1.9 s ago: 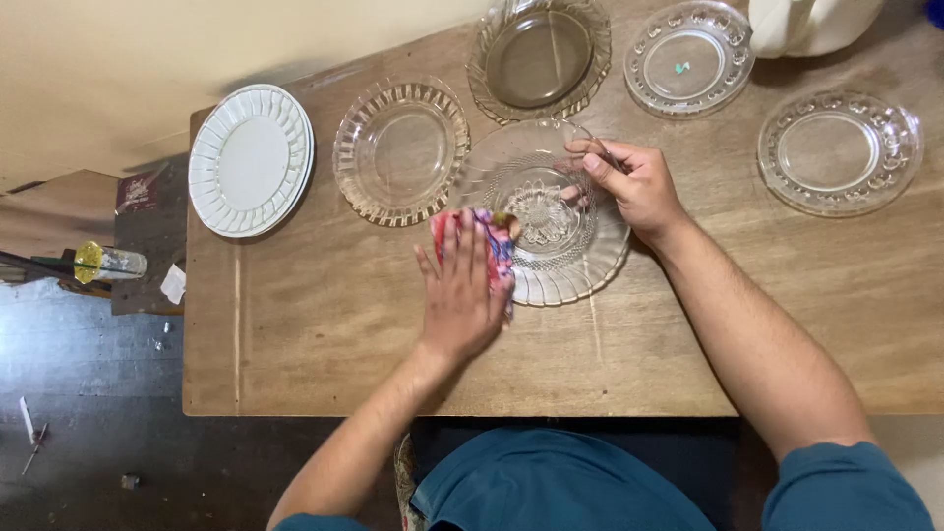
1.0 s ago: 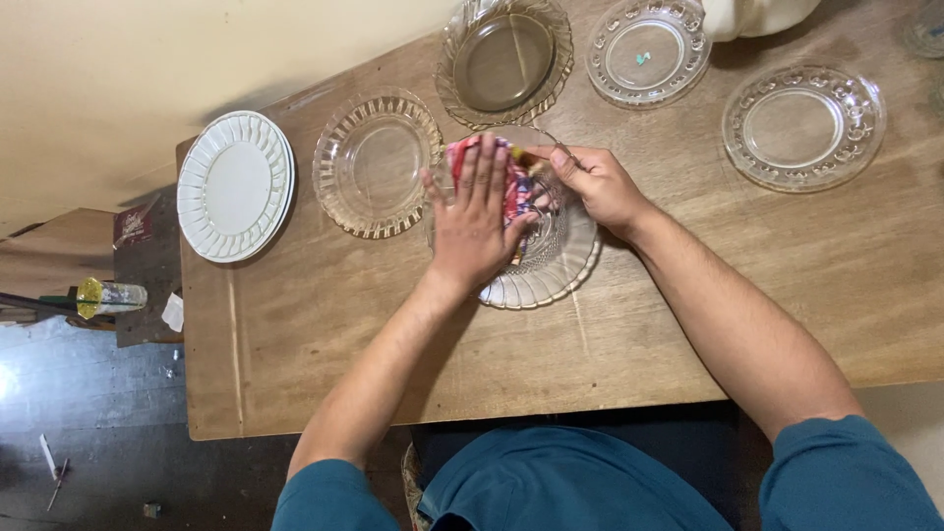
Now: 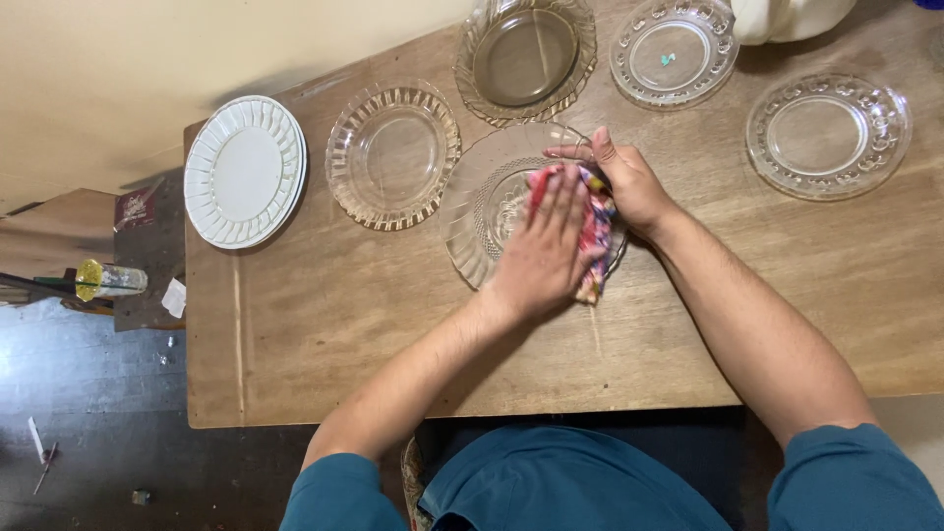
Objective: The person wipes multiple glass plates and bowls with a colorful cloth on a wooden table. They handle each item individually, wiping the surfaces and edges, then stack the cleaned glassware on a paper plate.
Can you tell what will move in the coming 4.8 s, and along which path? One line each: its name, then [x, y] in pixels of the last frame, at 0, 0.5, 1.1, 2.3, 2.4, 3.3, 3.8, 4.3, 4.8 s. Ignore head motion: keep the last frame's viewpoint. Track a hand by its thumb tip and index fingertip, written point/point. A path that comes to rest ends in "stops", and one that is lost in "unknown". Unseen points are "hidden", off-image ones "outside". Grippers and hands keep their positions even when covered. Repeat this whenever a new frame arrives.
clear glass plate with flower pattern: [533, 212] [530, 216] [532, 208] [540, 229] [542, 228] [550, 245] [506, 207] [535, 201] [533, 241]
colorful patterned cloth: [575, 224] [480, 219] [557, 279] [504, 291] [516, 300] [574, 289] [437, 221] [467, 224] [525, 140]
left hand: [603, 247]/[584, 181] [508, 236]/[479, 183] [579, 303]/[557, 245] [510, 306]/[486, 273] [530, 315]/[501, 276] [577, 295]/[586, 273] [422, 205]/[448, 221] [473, 212]/[480, 243] [542, 145]/[505, 178]
right hand: [599, 131]/[541, 155] [574, 149]/[552, 154] [581, 153]/[566, 163] [587, 153]/[568, 169] [587, 153]/[568, 168] [589, 166]/[560, 161] [578, 158]/[576, 109] [616, 130]/[605, 113] [563, 147]/[559, 128]

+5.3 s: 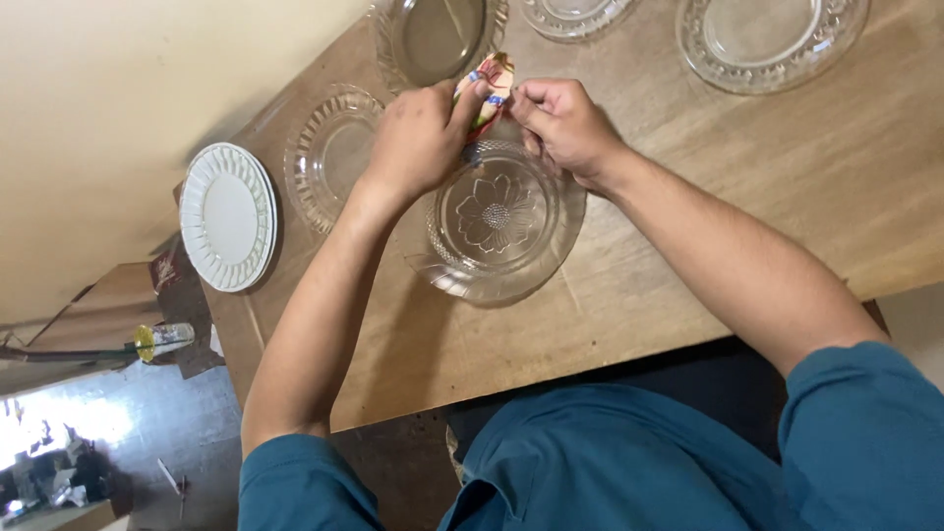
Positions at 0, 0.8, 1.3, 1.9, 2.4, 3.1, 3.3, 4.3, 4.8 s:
clear glass plate with flower pattern: [496, 215] [513, 215] [515, 212] [519, 204] [515, 208] [514, 208] [515, 211] [522, 203] [517, 199]
colorful patterned cloth: [484, 100] [432, 240] [442, 245] [544, 216] [554, 227] [481, 186] [482, 166] [445, 277] [496, 264]
left hand: [479, 86]/[452, 124] [430, 244]/[453, 259] [436, 256]/[416, 224] [585, 238]/[602, 198] [543, 251]/[507, 200] [522, 205]/[495, 157] [528, 181]/[507, 135] [478, 290]/[454, 246] [542, 294]/[535, 253]
right hand: [511, 104]/[508, 119] [520, 99]/[520, 120] [524, 102]/[524, 118] [529, 105]/[527, 118] [522, 114]/[518, 123] [524, 114]/[521, 120] [525, 121]/[515, 122] [534, 115]/[529, 122] [533, 108]/[530, 114]

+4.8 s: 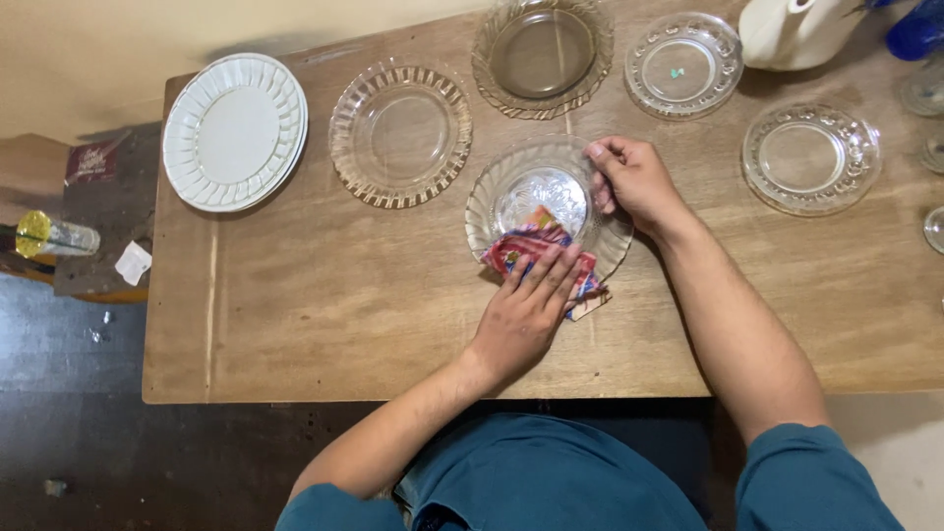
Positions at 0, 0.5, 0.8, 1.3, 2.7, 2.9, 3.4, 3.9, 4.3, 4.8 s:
clear glass plate with flower pattern: [549, 218] [548, 218] [563, 222] [557, 221] [587, 230] [585, 229] [576, 232] stops
colorful patterned cloth: [543, 261] [571, 178] [539, 153] [475, 238] [506, 245] [525, 276] [594, 199] [519, 197] [534, 282] [589, 194]
left hand: [577, 299]/[586, 259] [613, 200]/[607, 167] [560, 155]/[560, 125] [495, 252]/[481, 213] [520, 252]/[513, 218] [551, 292]/[533, 241] [631, 217]/[627, 169] [531, 199]/[536, 166] [569, 302]/[535, 248] [635, 199]/[635, 150]
right hand: [594, 145]/[585, 150] [603, 132]/[585, 163] [609, 136]/[599, 159] [597, 151]/[591, 158] [634, 149]/[624, 155] [635, 148]/[625, 152] [627, 152]/[613, 151] [622, 153]/[612, 161] stops

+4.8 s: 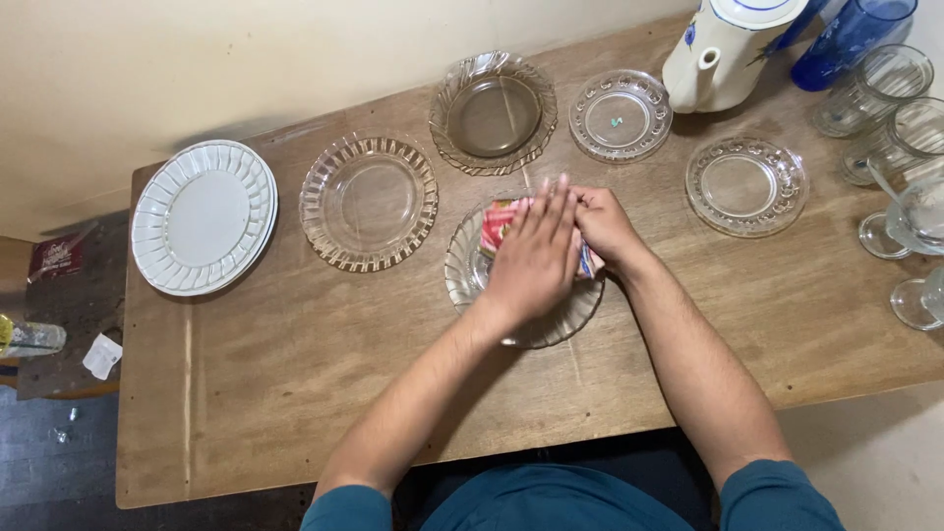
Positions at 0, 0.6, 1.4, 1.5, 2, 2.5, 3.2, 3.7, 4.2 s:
colorful patterned cloth: [537, 236] [496, 232] [498, 333] [511, 327] [535, 246] [488, 239] [465, 344] [469, 337] [478, 269]
left hand: [577, 238]/[573, 195] [508, 222]/[513, 192] [532, 345]/[503, 296] [553, 344]/[530, 293] [579, 245]/[567, 196] [501, 236]/[491, 194] [504, 355]/[469, 302] [500, 364]/[457, 325] [499, 290]/[460, 257]

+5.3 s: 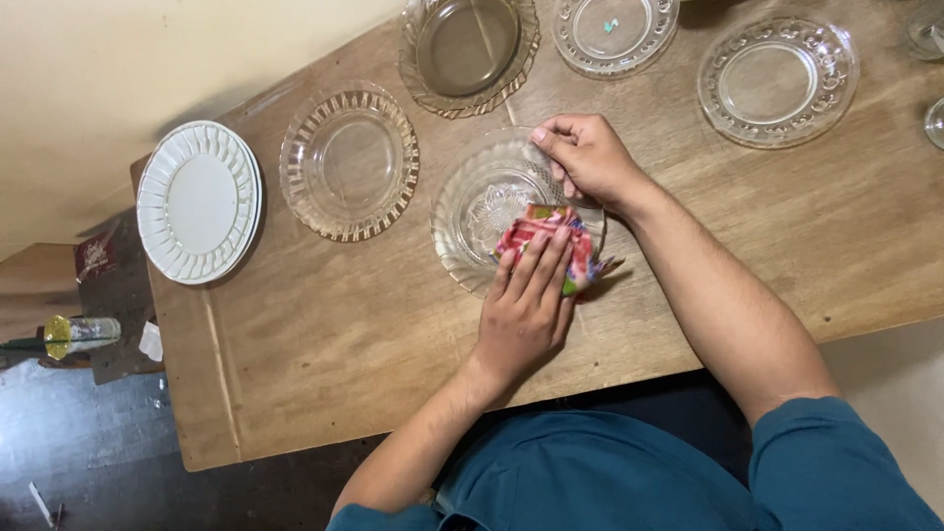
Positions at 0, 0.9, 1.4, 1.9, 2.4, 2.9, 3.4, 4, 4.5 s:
clear glass plate with flower pattern: [518, 215] [520, 218] [521, 205] [523, 209] [514, 255] [486, 252] [464, 273] [454, 241] [487, 237]
colorful patterned cloth: [553, 248] [499, 170] [547, 209] [469, 249] [464, 224] [425, 247] [413, 265] [399, 252] [438, 211]
left hand: [572, 292]/[574, 242] [507, 186]/[489, 147] [567, 253]/[564, 210] [491, 272]/[458, 234] [449, 234]/[441, 193] [424, 248]/[431, 243] [422, 263]/[425, 265] [417, 269]/[423, 279] [441, 260]/[440, 273]
right hand: [541, 131]/[533, 135] [542, 135]/[535, 143] [532, 125]/[518, 133] [551, 122]/[560, 150] [562, 174]/[555, 178] [534, 174]/[528, 168] [380, 290]/[404, 222] [405, 239]/[396, 214] [376, 282]/[387, 253]

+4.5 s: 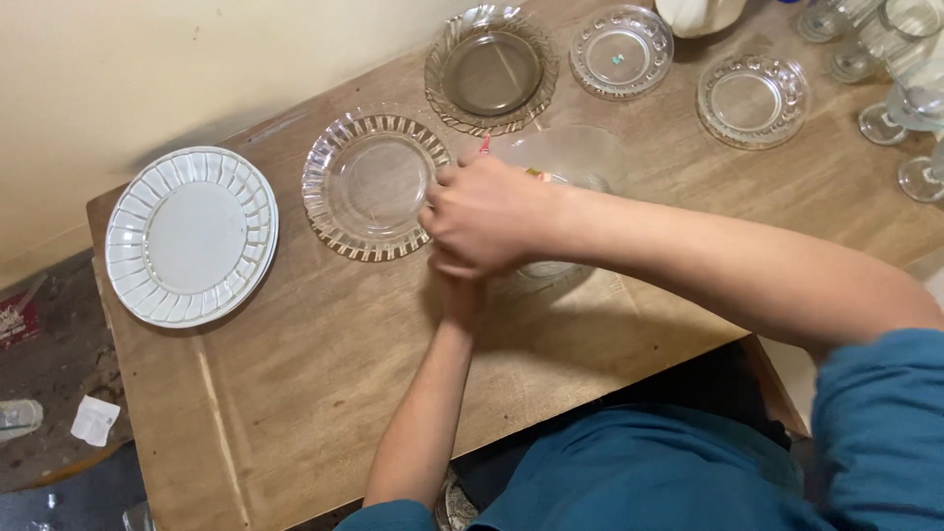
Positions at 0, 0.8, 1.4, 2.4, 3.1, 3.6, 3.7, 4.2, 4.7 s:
clear glass plate with flower pattern: [543, 209] [557, 229] [555, 229] [539, 209] [526, 222] [520, 221] [522, 224] [520, 237] [526, 235]
colorful patterned cloth: [519, 171] [588, 171] [620, 199] [513, 201] [594, 186] [571, 248] [549, 251] [477, 173] [552, 171]
left hand: [492, 239]/[492, 253] [496, 224]/[497, 254] [486, 229]/[490, 257] [433, 215]/[480, 206] [433, 226]/[483, 240] [428, 234]/[482, 243] [428, 239]/[483, 244] [420, 239]/[481, 243] [427, 236]/[489, 249]
right hand: [447, 253]/[456, 223] [586, 132]/[600, 174] [641, 183]/[625, 192] [474, 267]/[463, 228] [574, 220]/[577, 165] [544, 311]/[536, 265] [533, 307]/[507, 273] [461, 220]/[445, 194] [545, 183]/[522, 157]

